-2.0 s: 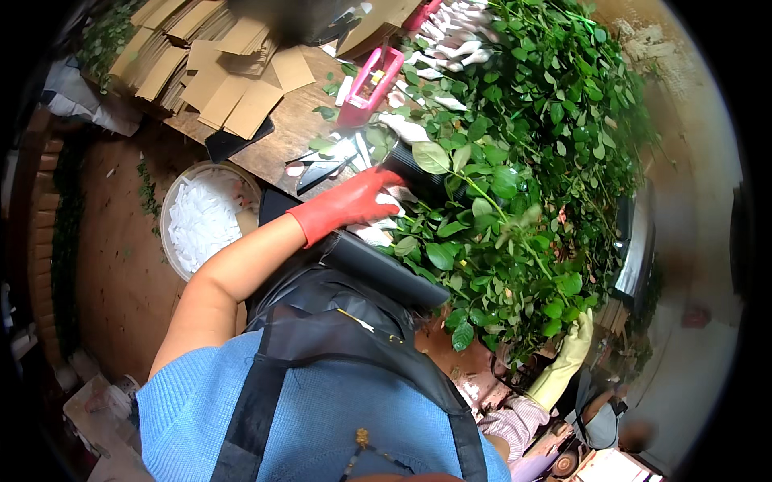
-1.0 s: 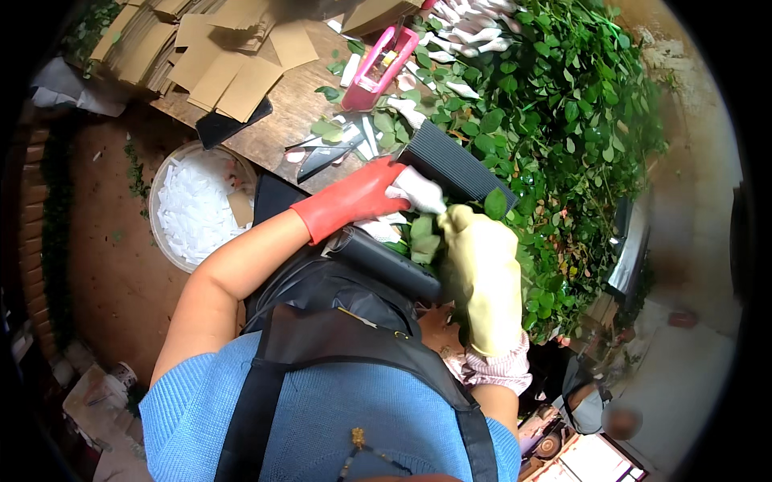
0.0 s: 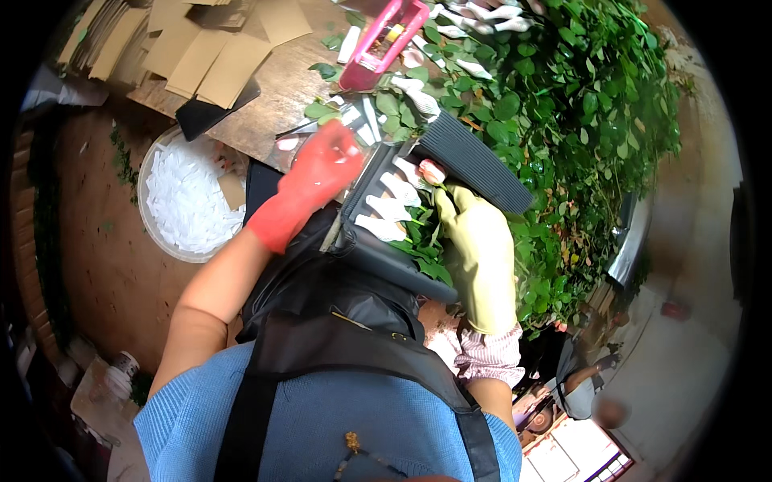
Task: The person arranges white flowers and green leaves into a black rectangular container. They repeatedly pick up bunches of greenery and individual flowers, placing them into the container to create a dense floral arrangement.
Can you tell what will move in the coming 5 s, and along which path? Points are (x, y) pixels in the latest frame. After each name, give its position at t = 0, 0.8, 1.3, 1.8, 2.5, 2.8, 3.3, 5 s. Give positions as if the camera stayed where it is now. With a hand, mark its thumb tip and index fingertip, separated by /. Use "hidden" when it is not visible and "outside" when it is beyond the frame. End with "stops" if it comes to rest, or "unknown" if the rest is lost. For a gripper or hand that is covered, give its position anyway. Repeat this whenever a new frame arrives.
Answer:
bunch of white mesh bud sleeves: (350, 152) (383, 178) (343, 180) (343, 179) (347, 224) (237, 210) hidden hidden
left hand: (361, 157)/(353, 151) (405, 191)/(379, 185) (364, 195)/(352, 180) (357, 176)/(356, 178) (377, 221)/(365, 225) (243, 173)/(249, 184) (336, 206)/(333, 183) (424, 226)/(420, 207)
right hand: (440, 192)/(452, 197) (431, 209)/(457, 199) (422, 227)/(451, 193) (421, 224)/(452, 195) (412, 259)/(420, 252) (410, 254)/(420, 250) (406, 220)/(420, 215) (427, 237)/(423, 224)

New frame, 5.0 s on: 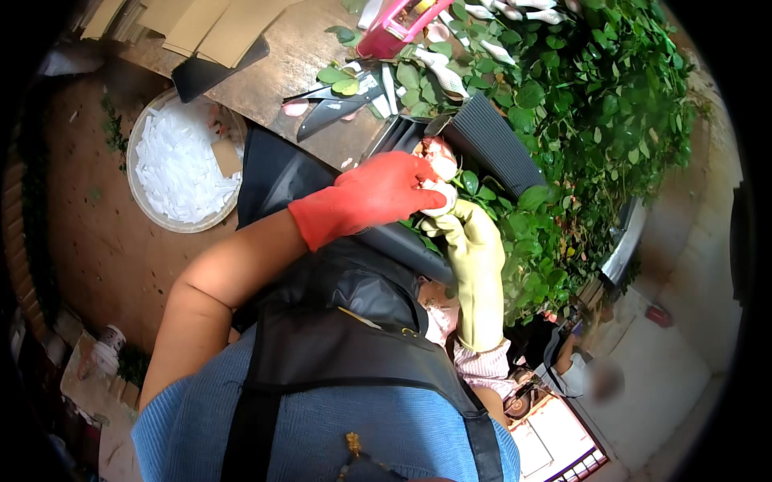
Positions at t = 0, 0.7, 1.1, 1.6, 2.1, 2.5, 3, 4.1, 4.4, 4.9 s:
leafy pink rose stem: (480, 190) (480, 190) (480, 190) (480, 190) (480, 190) (480, 190) (458, 185) (458, 193) stops
leafy rose with netted bud: hidden hidden hidden hidden hidden hidden hidden (505, 114) (597, 130) (498, 95)
left hand: (438, 206)/(432, 186) (405, 210)/(409, 119) (383, 212)/(403, 147) (391, 203)/(402, 171) (394, 196)/(393, 143) (402, 185)/(393, 158) (408, 182)/(402, 133) (385, 150)/(383, 134) (389, 155)/(386, 135) (396, 155)/(389, 137)
right hand: (438, 217)/(434, 203) (433, 230)/(424, 209) (416, 195)/(426, 197) (424, 221)/(424, 206) (428, 193)/(430, 193) (433, 204)/(432, 197) (427, 204)/(423, 186) (528, 168)/(528, 160) (603, 180)/(606, 162) (544, 133)/(540, 136)

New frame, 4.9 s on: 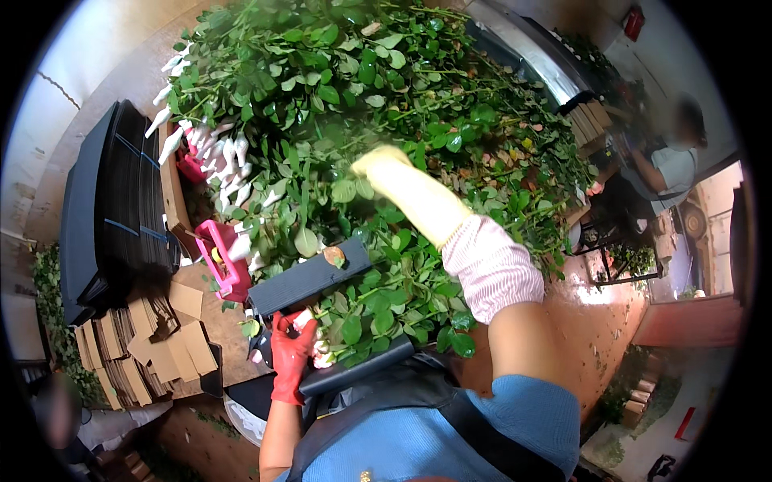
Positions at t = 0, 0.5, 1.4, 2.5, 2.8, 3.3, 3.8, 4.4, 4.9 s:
long-stemmed pale pink rose: hidden (505, 293) (572, 320) (392, 293) (437, 220) (396, 281) (424, 244) (374, 281) (344, 299)
white mesh bud sleeve: hidden (462, 408) (544, 466) (332, 325) (242, 315) (261, 302) stops
left hand: (315, 322)/(305, 316) (321, 325)/(312, 319) (322, 314)/(304, 302) (263, 360)/(288, 363) (235, 351)/(214, 342) (340, 338)/(318, 301) (332, 345)/(275, 302) (330, 308)/(309, 291) (323, 316)/(295, 291)
right hand: (360, 167)/(368, 167) (517, 230)/(499, 214) (551, 299)/(545, 280) (468, 215)/(455, 198) (480, 207)/(473, 196) (445, 234)/(434, 222) (452, 222)/(439, 199) (445, 242)/(427, 236) (351, 335)/(335, 313)

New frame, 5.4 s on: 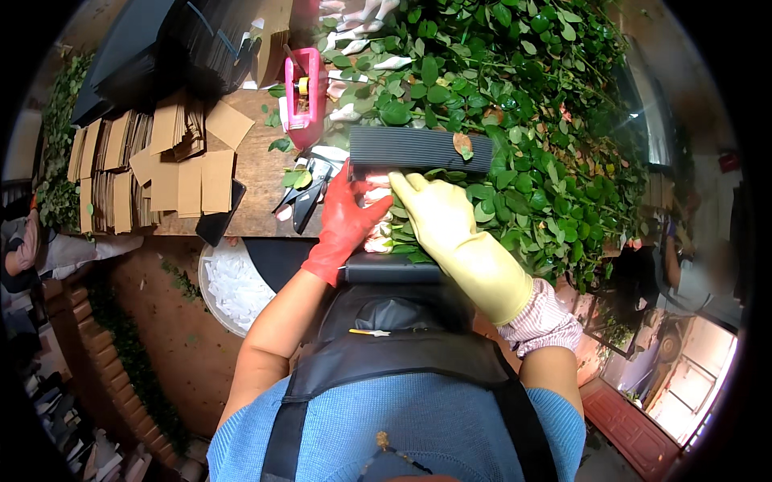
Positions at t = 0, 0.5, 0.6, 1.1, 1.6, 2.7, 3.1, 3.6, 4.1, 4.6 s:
black smartphone: (220, 218) (220, 218) (220, 218) (220, 218) (220, 218) (220, 218) (220, 218) (220, 218) (236, 211) (253, 220)
black corrugated wrapping sheet: (408, 210) (408, 210) (408, 210) (421, 250) (411, 209) (443, 170) (430, 171) (420, 210) (413, 207) (413, 207)
brown cardboard card: hidden hidden hidden hidden (215, 186) (205, 190) (218, 189) (410, 213) (392, 214) (392, 214)
left hand: (391, 203)/(355, 159) (390, 198)/(368, 161) (388, 196)/(367, 163) (385, 190)/(372, 168) (372, 211)/(378, 190) (439, 210)/(440, 172) (426, 214)/(430, 181) (400, 226)/(415, 195) (242, 236)/(216, 196) (250, 252)/(232, 221)
right hand: (410, 206)/(398, 178) (403, 204)/(394, 178) (423, 226)/(413, 200) (494, 304)/(475, 286) (423, 220)/(431, 198) (244, 196)/(228, 191) (267, 177)/(251, 170) (417, 201)/(423, 207) (402, 200)/(425, 223) (404, 202)/(425, 224)

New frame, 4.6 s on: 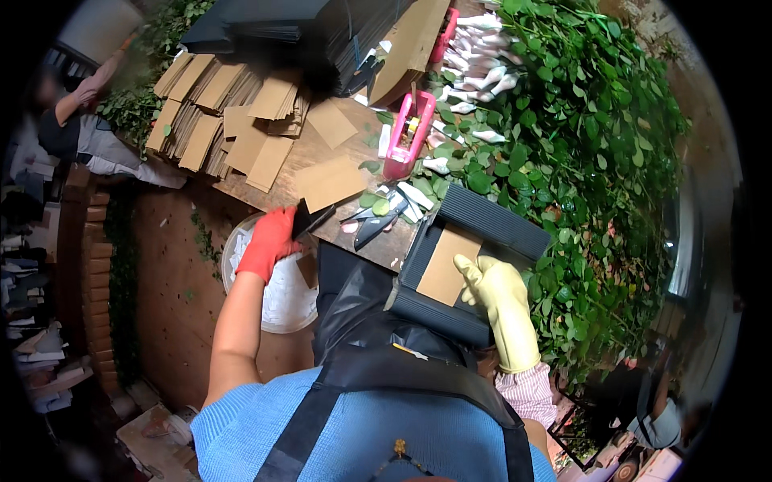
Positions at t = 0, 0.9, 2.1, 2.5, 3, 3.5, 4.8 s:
black smartphone: (311, 218) (357, 67) (347, 111) stops
brown cardboard card: (449, 265) (456, 262) (444, 263) (465, 250) stops
leafy rose with netted bud: hidden hidden (533, 199) (486, 295) (488, 315) hidden (481, 312)
bunch of roses with netted buds: hidden hidden (629, 109) (629, 109) (629, 109) (565, 47) (546, 184)
left hand: (297, 245)/(292, 210) (348, 87)/(345, 62) (409, 283)/(421, 266) (424, 303)/(446, 235) (417, 304)/(432, 292) (396, 305)/(415, 288) (414, 299)/(431, 285)
right hand: (460, 259)/(468, 283) (465, 260)/(470, 290) (597, 237)/(594, 229) (539, 337)/(537, 334) (635, 114)/(643, 81) (620, 66)/(620, 66) (563, 206)/(557, 198)

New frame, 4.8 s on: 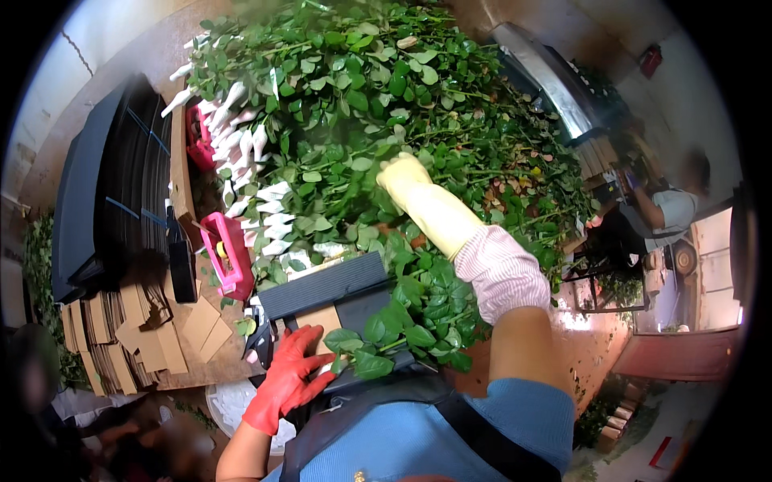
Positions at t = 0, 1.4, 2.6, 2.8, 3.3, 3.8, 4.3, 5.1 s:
leafy rose with netted bud: (392, 343) (388, 349) (387, 346) (389, 360) stops
bunch of roses with netted buds: (356, 193) (339, 192) (354, 203) stops
leafy rose with netted bud: hidden hidden (338, 204) (381, 322) (399, 337) stops
leafy rose with netted bud: hidden hidden hidden hidden hidden (337, 150) (396, 315) (395, 323)
left hand: (331, 378)/(334, 358) (333, 376)/(335, 356) (334, 377)/(334, 354) (332, 373)/(321, 327) (334, 378)/(332, 342) (328, 355)/(326, 332) (330, 357)/(325, 324) (324, 346)/(323, 327)
right hand: (398, 184)/(388, 182) (397, 169)/(385, 157) (417, 185)/(390, 164) (436, 291)/(409, 279) (438, 280)/(422, 270) (399, 152)/(384, 144) (442, 305)/(437, 293) (398, 265)/(388, 258)

